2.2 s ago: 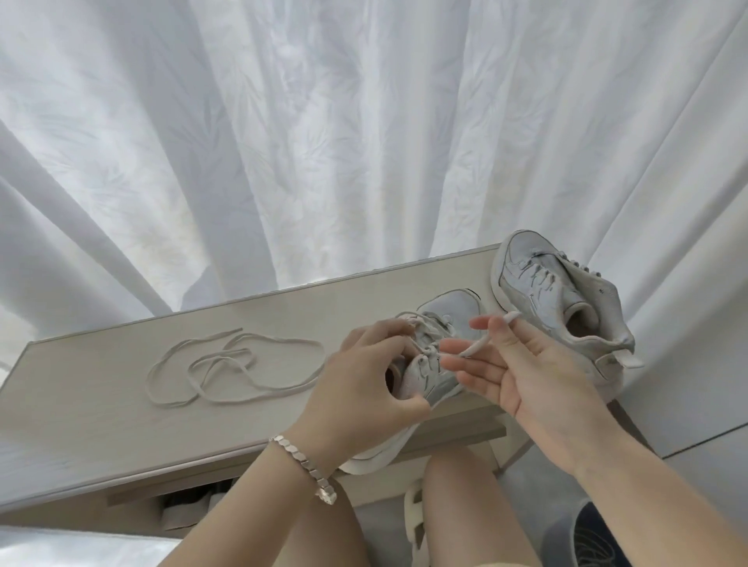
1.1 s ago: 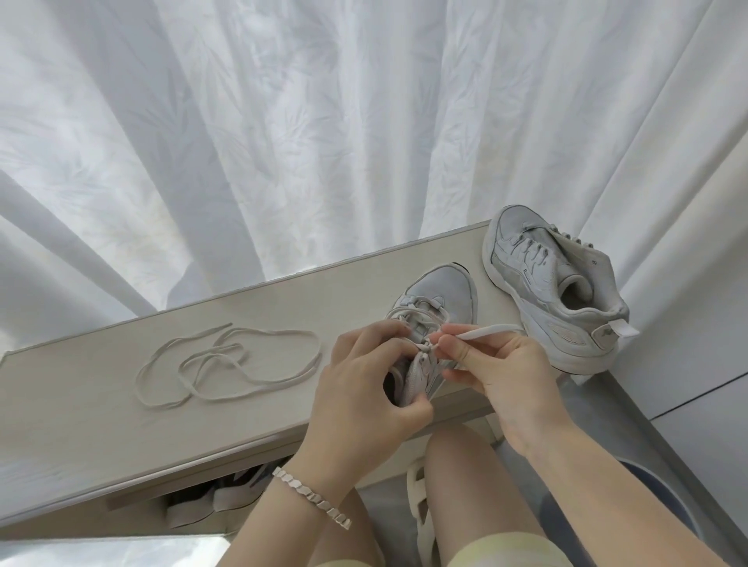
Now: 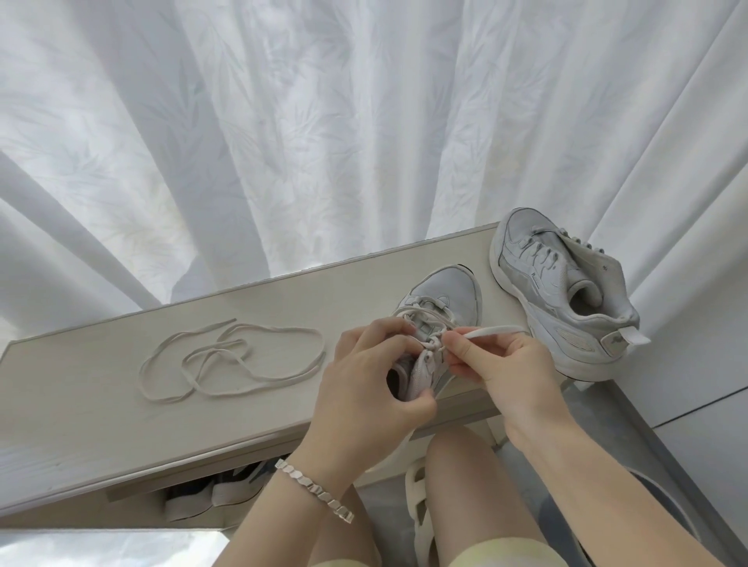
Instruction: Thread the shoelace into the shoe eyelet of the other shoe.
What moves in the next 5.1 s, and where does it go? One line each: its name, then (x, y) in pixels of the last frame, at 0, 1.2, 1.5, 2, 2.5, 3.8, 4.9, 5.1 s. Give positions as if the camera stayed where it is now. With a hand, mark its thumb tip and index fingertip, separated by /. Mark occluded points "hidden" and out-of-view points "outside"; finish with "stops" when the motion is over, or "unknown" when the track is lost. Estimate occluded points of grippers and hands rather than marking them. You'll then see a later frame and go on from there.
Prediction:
white sneaker: (423, 348) (423, 350) (424, 350) (403, 352) (401, 343) (384, 331) (386, 348) (396, 355)
white shoelace: (442, 330) (438, 334) (437, 337) (406, 316) (425, 319) (408, 298) (358, 315) (363, 327)
left hand: (431, 393)/(435, 357) (433, 393)/(439, 361) (436, 388)/(438, 361) (432, 364)/(431, 341) (431, 329)/(416, 311) (451, 339)/(450, 321) (329, 311)/(333, 305) (360, 338)/(368, 335)
right hand: (440, 333)/(446, 339) (428, 350)/(438, 358) (429, 363)/(426, 366) (414, 333)/(401, 327) (510, 299)/(488, 302) (433, 250)/(413, 252) (355, 320)/(370, 318) (366, 337)/(364, 331)

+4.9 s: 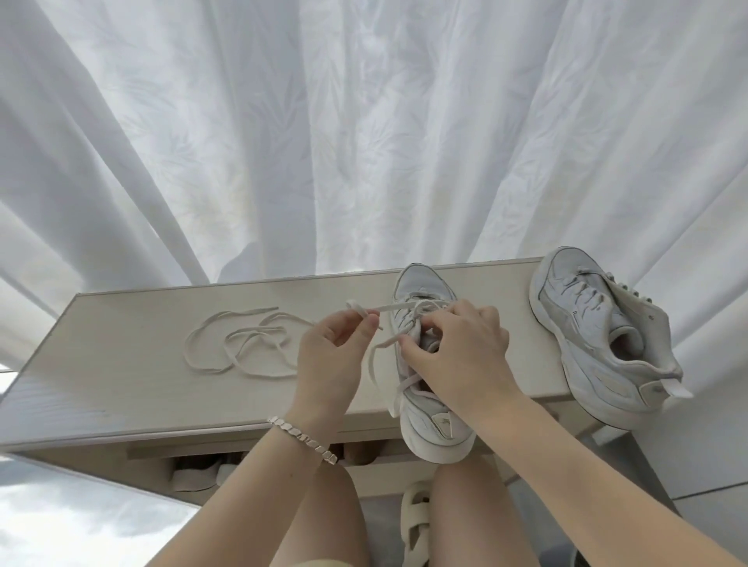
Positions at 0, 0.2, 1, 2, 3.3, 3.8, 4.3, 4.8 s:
white sneaker: (427, 357) (437, 364) (438, 372) (441, 372) (452, 365) (455, 367) (455, 349) (451, 358)
white shoelace: (403, 321) (406, 333) (407, 343) (413, 343) (442, 338) (449, 348) (448, 325) (495, 308)
left hand: (376, 313)/(382, 308) (401, 343)/(410, 341) (415, 351)/(412, 351) (417, 359)/(432, 358) (443, 343)/(431, 340) (441, 340)/(430, 349) (498, 374)/(492, 388) (463, 365)/(444, 390)
right hand: (399, 326)/(410, 326) (407, 343)/(406, 337) (415, 365)/(417, 356) (426, 358)/(415, 362) (449, 344)/(453, 346) (478, 375)/(491, 390) (448, 318)/(445, 375) (623, 248)/(630, 291)

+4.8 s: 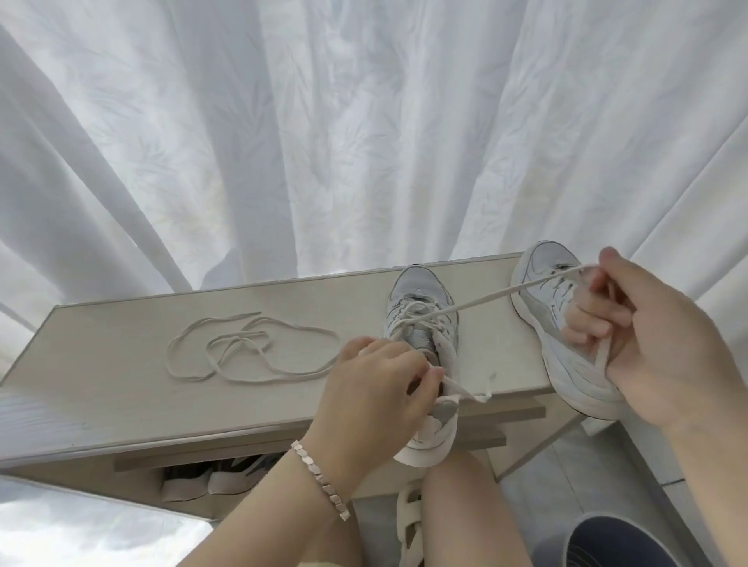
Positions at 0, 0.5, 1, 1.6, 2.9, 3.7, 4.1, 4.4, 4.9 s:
white sneaker: (425, 357) (415, 343) (415, 343) (423, 354) (424, 355) (423, 360) (421, 360) (415, 361) (401, 356)
white shoelace: (467, 305) (449, 324) (420, 324) (437, 343) (434, 341) (430, 343) (426, 335) (417, 337) (392, 339)
left hand: (438, 363)/(422, 389) (492, 381)/(502, 369) (489, 375)/(486, 389) (433, 352)/(430, 352) (431, 363)/(433, 362) (407, 354)/(427, 358) (411, 343)/(416, 345) (392, 330)/(399, 338) (274, 288)/(277, 288)
right hand: (588, 242)/(593, 284) (503, 289)/(492, 285) (469, 356)/(442, 367) (471, 350)/(470, 332) (429, 353)/(439, 354) (423, 353)/(423, 364) (394, 370)/(410, 363) (397, 363)/(419, 358) (399, 354)/(433, 340)

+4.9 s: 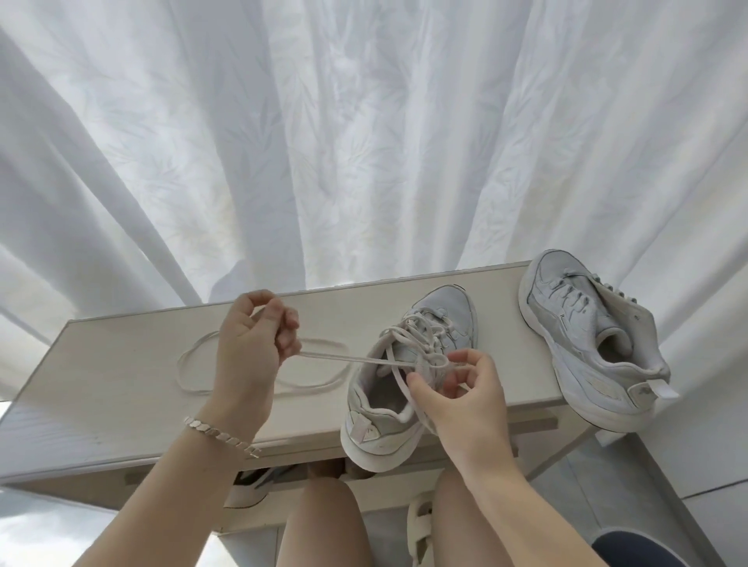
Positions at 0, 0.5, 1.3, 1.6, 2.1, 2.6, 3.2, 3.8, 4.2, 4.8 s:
white sneaker: (409, 372) (418, 369) (558, 324) (542, 319) stops
white sneaker: (590, 339) (590, 339) (672, 262) (462, 314) (430, 337) (421, 340) (421, 340) (432, 343) (423, 370) (419, 393)
white shoelace: (400, 353) (421, 345) (544, 295) stops
white shoelace: (292, 368) (292, 368) (292, 368) (292, 368) (252, 359) (246, 414) (390, 371) (435, 371) (408, 393) (390, 427)
left hand: (282, 302)/(285, 303) (400, 351)/(370, 366) (524, 315)/(509, 329) (343, 350)/(349, 341) (322, 381)/(313, 378) (387, 359)/(384, 371) (412, 310)/(401, 284) (448, 305)/(444, 281) (409, 335)/(399, 324) (405, 333)/(406, 299)
right hand: (406, 367)/(441, 353) (482, 323)/(491, 318) (647, 327)/(699, 346) (455, 357)/(490, 367) (411, 412)/(430, 397) (376, 342)/(368, 368) (513, 247)/(498, 269) (478, 248)/(466, 260) (489, 276)/(481, 288) (429, 312)/(427, 325)

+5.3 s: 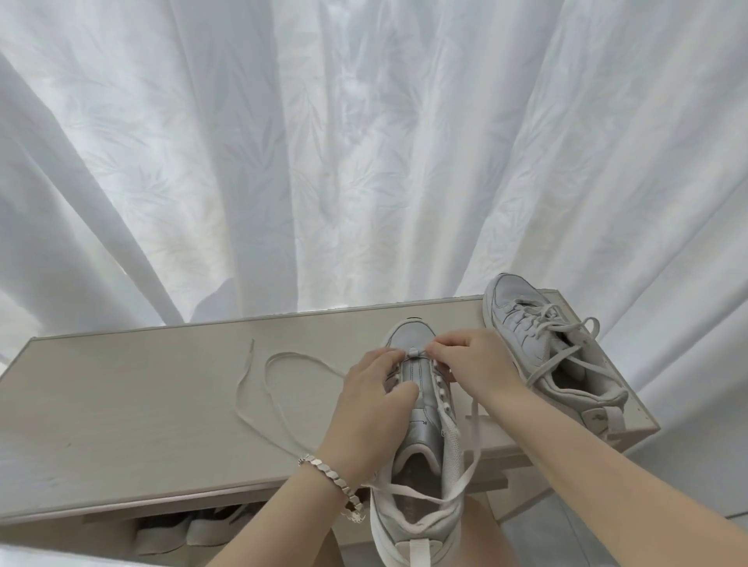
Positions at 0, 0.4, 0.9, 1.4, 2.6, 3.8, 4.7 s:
white sneaker: (417, 442) (418, 440) (417, 439) (417, 438) (419, 437) (420, 435) (433, 439)
white shoelace: (392, 488) (396, 484) (393, 481) (392, 477) (374, 470) (345, 409) (345, 413)
left hand: (404, 375)/(411, 340) (406, 380)/(415, 342) (404, 377)/(410, 340) (405, 377)/(413, 341) (399, 335)/(391, 344) (375, 334)/(363, 349) (381, 355)/(373, 368)
right hand: (425, 349)/(421, 361) (421, 354)/(420, 356) (416, 347)/(411, 357) (424, 344)/(411, 339) (412, 360)/(415, 342) (417, 370)/(410, 348) (414, 365)/(405, 351)

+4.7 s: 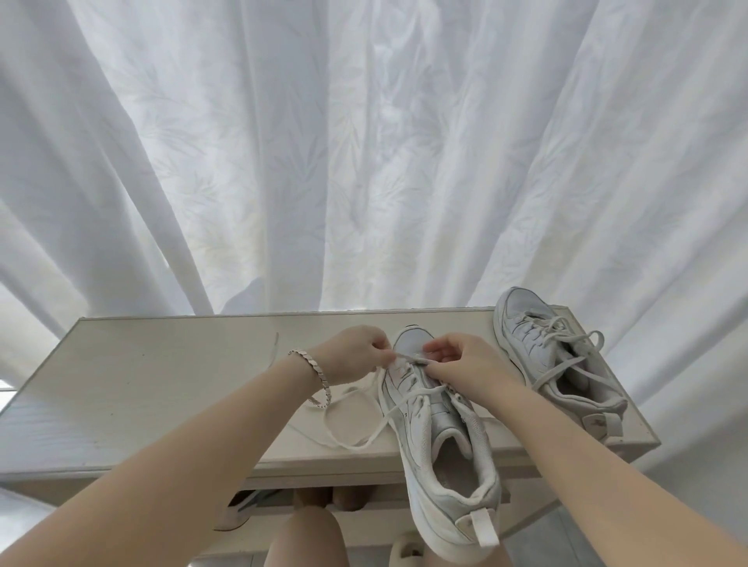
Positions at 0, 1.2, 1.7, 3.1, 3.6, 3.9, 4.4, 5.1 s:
white shoelace: (362, 403) (301, 369) (485, 342) (472, 403) (501, 414) (478, 396) (487, 408) (490, 413)
left hand: (396, 355)/(389, 366) (261, 308)/(248, 338) (394, 314)/(409, 344) (460, 346)/(467, 371) (460, 359)/(467, 367) (466, 376)/(482, 378) (491, 396)/(493, 405) (492, 400)/(498, 406)
right hand: (427, 367)/(419, 353) (327, 434)/(331, 419) (516, 248)/(538, 294) (475, 364)/(458, 364) (493, 366)/(484, 360) (481, 380)/(475, 361) (477, 385)/(480, 366) (484, 392)/(484, 378)

